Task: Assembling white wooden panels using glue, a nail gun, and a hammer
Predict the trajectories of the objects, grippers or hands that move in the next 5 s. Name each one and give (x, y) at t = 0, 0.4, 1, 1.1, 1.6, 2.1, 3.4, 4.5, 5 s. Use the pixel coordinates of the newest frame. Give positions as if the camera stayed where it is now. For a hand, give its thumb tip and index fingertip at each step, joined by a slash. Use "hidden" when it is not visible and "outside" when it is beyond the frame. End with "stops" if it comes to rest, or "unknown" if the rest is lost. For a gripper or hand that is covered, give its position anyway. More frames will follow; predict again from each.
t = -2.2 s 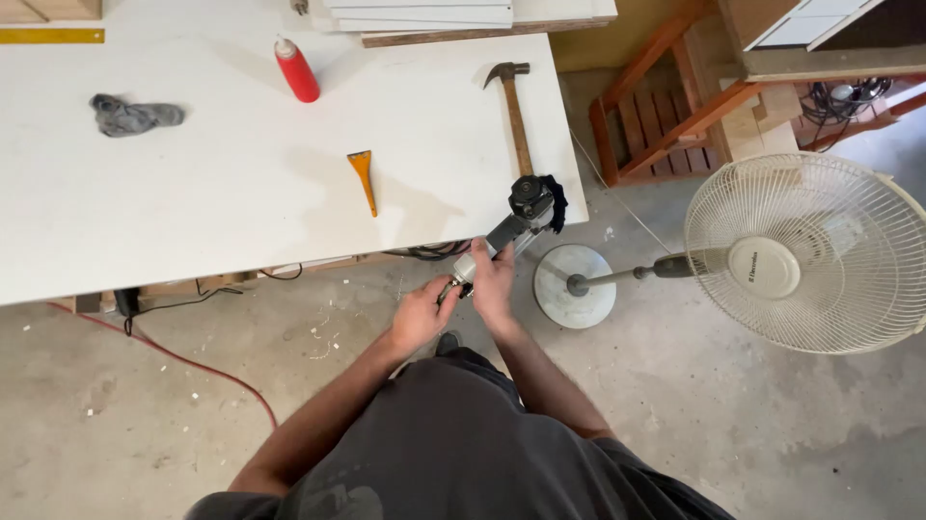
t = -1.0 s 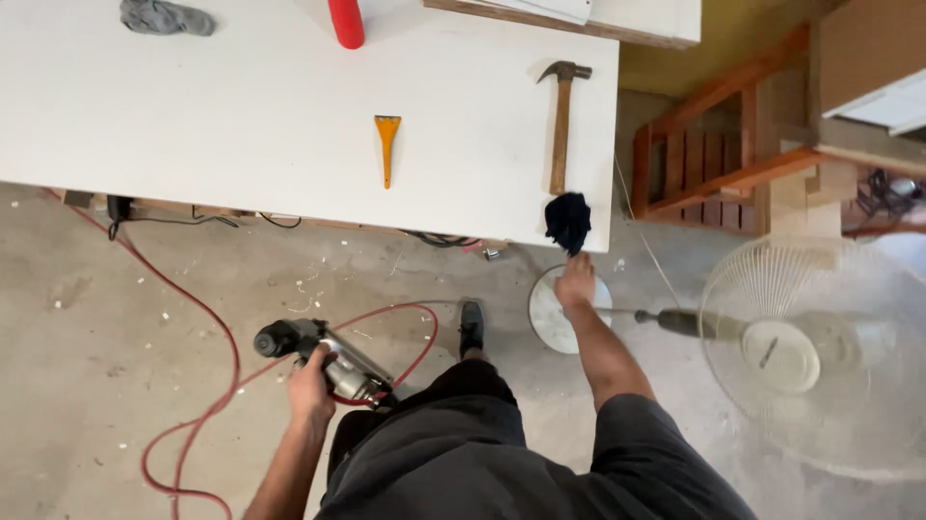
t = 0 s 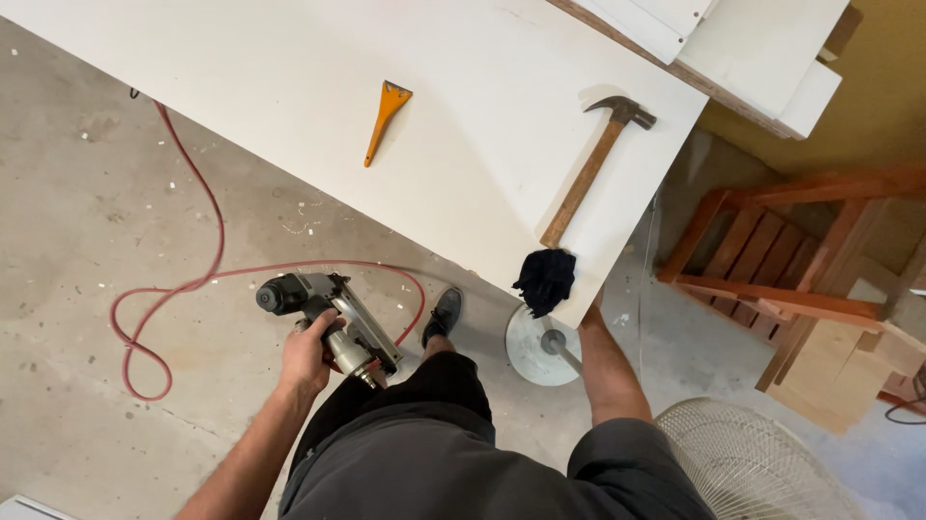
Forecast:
silver and black nail gun: (330, 318) (342, 317) (329, 320) (321, 318) (281, 335) (255, 356) (209, 422) (220, 436) (223, 437)
black and orange spring clamp: hidden hidden (440, 343) (427, 322) (467, 207) stops
wooden drawer: hidden hidden hidden hidden hidden hidden (383, 296) (345, 304) (345, 304)
left hand: (337, 310)/(338, 324) (350, 307)/(348, 319) (338, 308)/(338, 320) (329, 311)/(331, 320) (301, 329)/(286, 332) (264, 353)/(250, 357) (217, 416)/(208, 419) (227, 432)/(219, 435) (230, 432)/(223, 433)
right hand: (569, 280)/(578, 279) (577, 276)/(585, 280) (445, 363)/(456, 349) (426, 347)/(448, 319) (455, 231)/(488, 216) (441, 239)/(442, 233) (383, 366)/(378, 369) (350, 266)/(355, 252) (357, 288)/(354, 262)

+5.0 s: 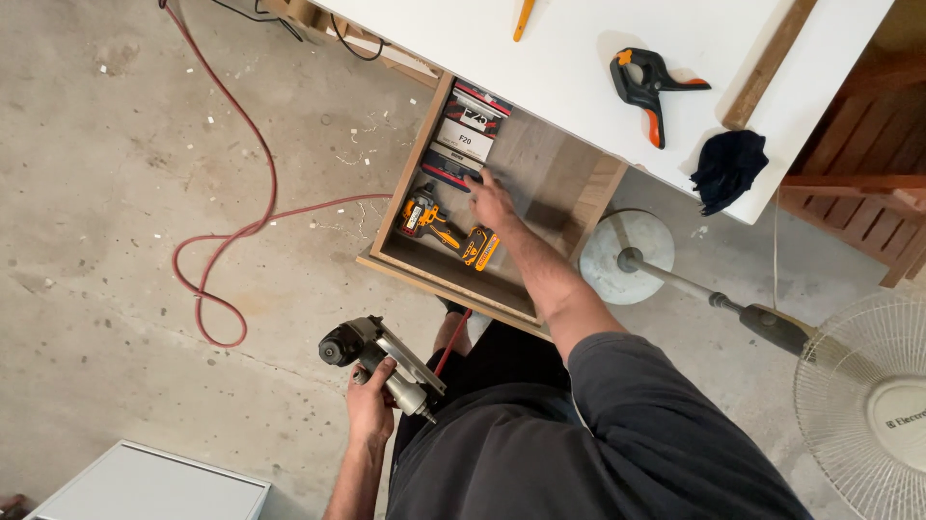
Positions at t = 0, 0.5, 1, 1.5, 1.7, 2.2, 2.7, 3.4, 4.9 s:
silver and black nail gun: (382, 364) (384, 362) (397, 323) (460, 232) (472, 212) (515, 144) (523, 157) (535, 176) outside
red air hose: (265, 220) (265, 220) (265, 220) (265, 220) (265, 220) (265, 220) (265, 220) (265, 220) outside
black and orange spring clamp: (645, 82) (645, 82) (645, 82) (629, 100) (610, 268) (644, 262) hidden hidden hidden
wooden drawer: (495, 214) (495, 214) (495, 214) (523, 176) (528, 164) hidden hidden hidden hidden
F20 nail box: (457, 153) (458, 152) (474, 122) hidden hidden hidden hidden hidden hidden
left hand: (389, 358)/(379, 360) (392, 355)/(381, 358) (408, 311)/(404, 322) (471, 210)/(466, 221) (479, 198)/(472, 210) (527, 130)/(517, 143) (552, 123)/(544, 133) (551, 167)/(539, 174) outside
right hand: (469, 203)/(463, 174) (469, 210)/(465, 175) (531, 177)/(535, 162) (633, 142)/(651, 103) (609, 298)/(600, 269) (640, 289)/(658, 273) (709, 208)/(727, 213) (639, 228)/(649, 237) outside

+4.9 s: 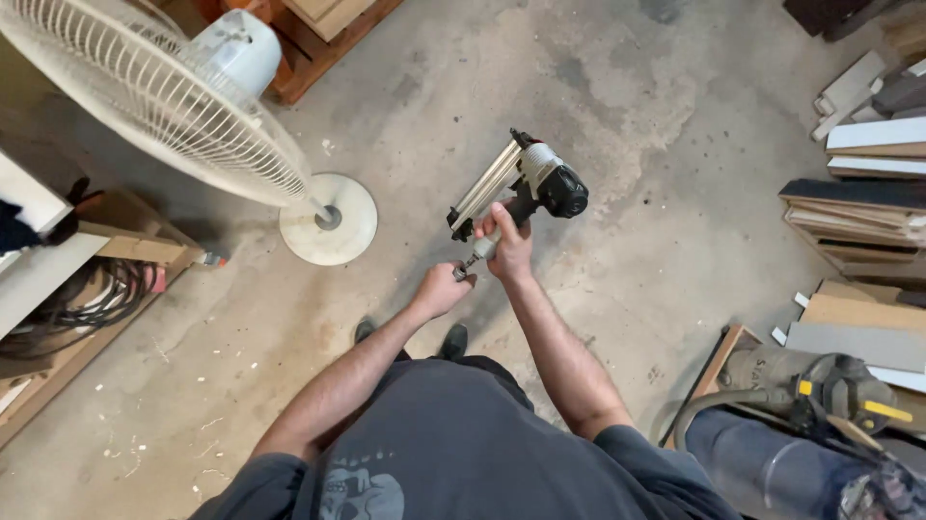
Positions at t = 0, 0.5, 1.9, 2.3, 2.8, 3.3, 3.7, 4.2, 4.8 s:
silver and black nail gun: (518, 191) outside outside outside outside outside stops
red air hose: (459, 273) (336, 270) (448, 118) (121, 124) stops
left hand: (477, 280)/(464, 283) (515, 91)/(506, 90) (456, 90)/(456, 99) (451, 5)/(453, 27) unknown
right hand: (495, 203)/(497, 213) (523, 8)/(525, 17) outside outside outside outside (450, 147)/(451, 143) (359, 259)/(359, 259) (250, 339)/(264, 332)

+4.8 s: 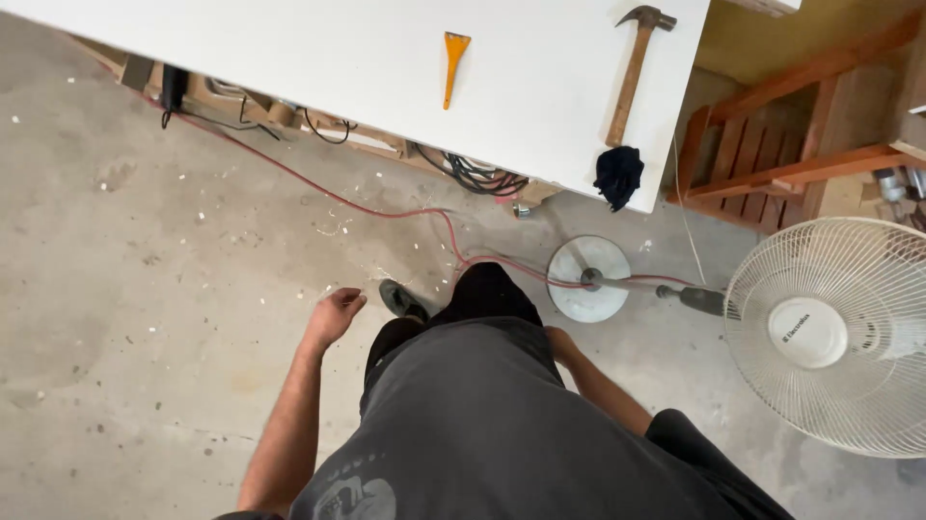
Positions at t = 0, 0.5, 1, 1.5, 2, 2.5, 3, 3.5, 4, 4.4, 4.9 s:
yellow scraper: (453, 64) (453, 64) (453, 64) (453, 64) (453, 64) (588, 43) outside outside outside outside outside
black rag: (618, 175) (618, 175) (618, 175) (618, 175) (618, 175) (618, 175) (618, 175) (610, 166) (627, 122) (618, 151) (626, 154)
left hand: (366, 301)/(359, 295) (330, 187)/(327, 183) (304, 71)/(308, 53) (326, 55)/(338, 32) (334, 52)/(341, 33) (340, 53)/(340, 29) (405, 125)/(427, 80) (427, 71)/(432, 72) outside outside (452, 6)/outside
right hand: (535, 340)/(538, 340) (488, 259)/(488, 259) (467, 143)/(485, 135) (450, 126)/(487, 107) (442, 93)/(475, 96) (573, 67)/(581, 75) (575, 23)/(590, 28) (612, 168)/(628, 152) (673, 117)/(659, 109) (635, 118)/(646, 120) (593, 6)/(606, 13)

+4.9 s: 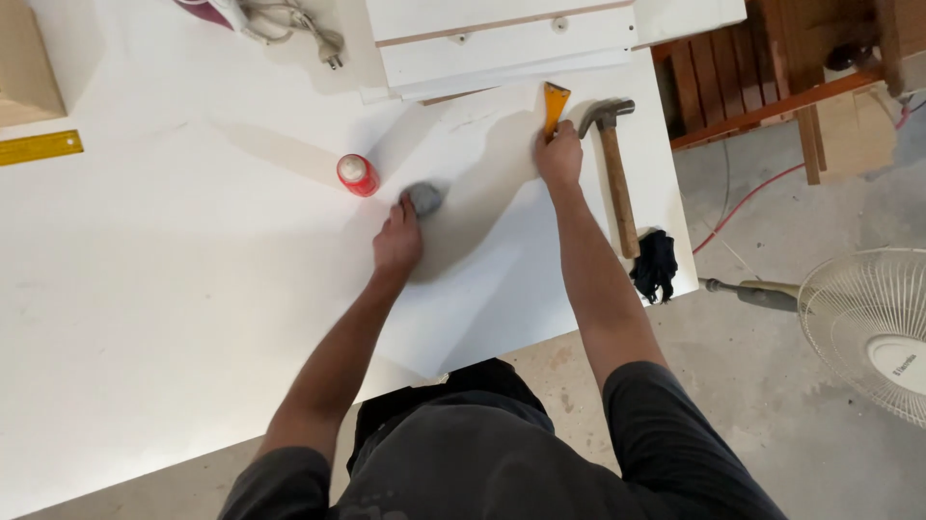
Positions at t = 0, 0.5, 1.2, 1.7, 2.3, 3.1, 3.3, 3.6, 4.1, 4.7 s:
yellow scraper: (554, 110) (654, 358) (639, 318) (574, 237) (574, 189) stops
grey rag: (420, 199) (589, 249) (542, 374) (546, 393) (355, 224) (496, 197) (405, 112) (187, 290) (165, 336) (134, 399)
red glue bottle: (359, 175) (359, 175) (359, 175) (359, 175) (373, 180) (540, 290) (535, 301) (479, 299) (189, 285) outside
left hand: (411, 222)/(405, 195) (578, 269)/(579, 253) (523, 357)/(538, 347) (534, 397)/(553, 392) (359, 260)/(346, 234) (490, 229)/(499, 207) (419, 150)/(414, 121) (230, 305)/(198, 294) unknown
right hand: (541, 136)/(556, 133) (631, 380)/(648, 377) (621, 342)/(636, 341) (565, 259)/(577, 250) (369, 212)/(383, 151) (516, 298)/(545, 275) (510, 312)/(535, 287) (458, 318)/(477, 286) (176, 313)/(172, 274) (18, 245)/(22, 200)

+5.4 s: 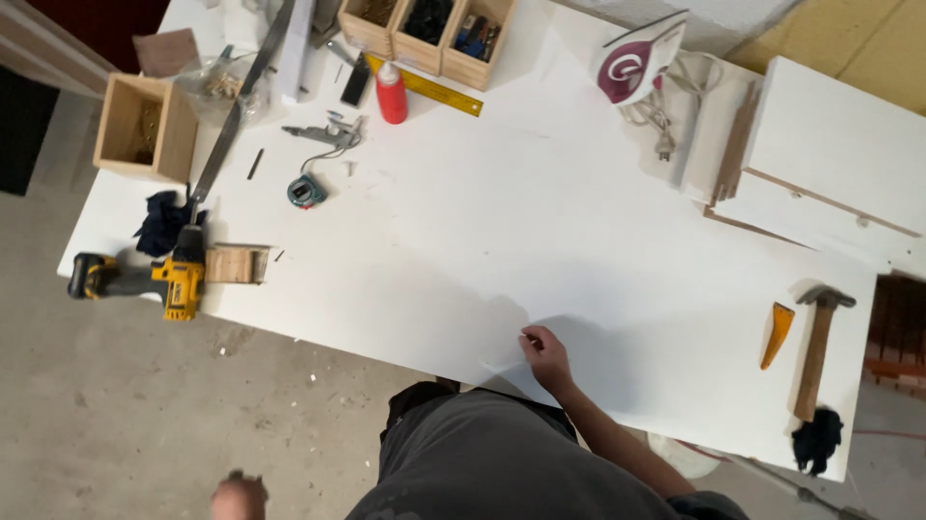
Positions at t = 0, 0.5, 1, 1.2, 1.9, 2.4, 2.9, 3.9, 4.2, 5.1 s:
grey rag: (243, 481) (314, 245) (313, 256) stops
white wooden panel: (846, 144) (846, 144) (846, 144) (846, 144) (833, 153) (901, 167) (761, 221) (605, 272) (550, 348) (599, 264)
left hand: (256, 456)/(241, 450) (357, 272)/(326, 244) (622, 289)/(618, 271) (667, 216)/(658, 212) (738, 133)/(716, 129) (783, 152)/(768, 126) (811, 328)/(849, 288) (414, 202)/(414, 206) (496, 303)/(500, 271) (581, 371)/(587, 334)
right hand: (521, 339)/(519, 333) (550, 348)/(547, 352) (716, 319)/(682, 313) (854, 267)/(842, 266) (917, 201)/(912, 207) outside (840, 302)/(806, 294) (695, 410)/(683, 403) (596, 480)/(603, 432) (705, 373)/(688, 346)

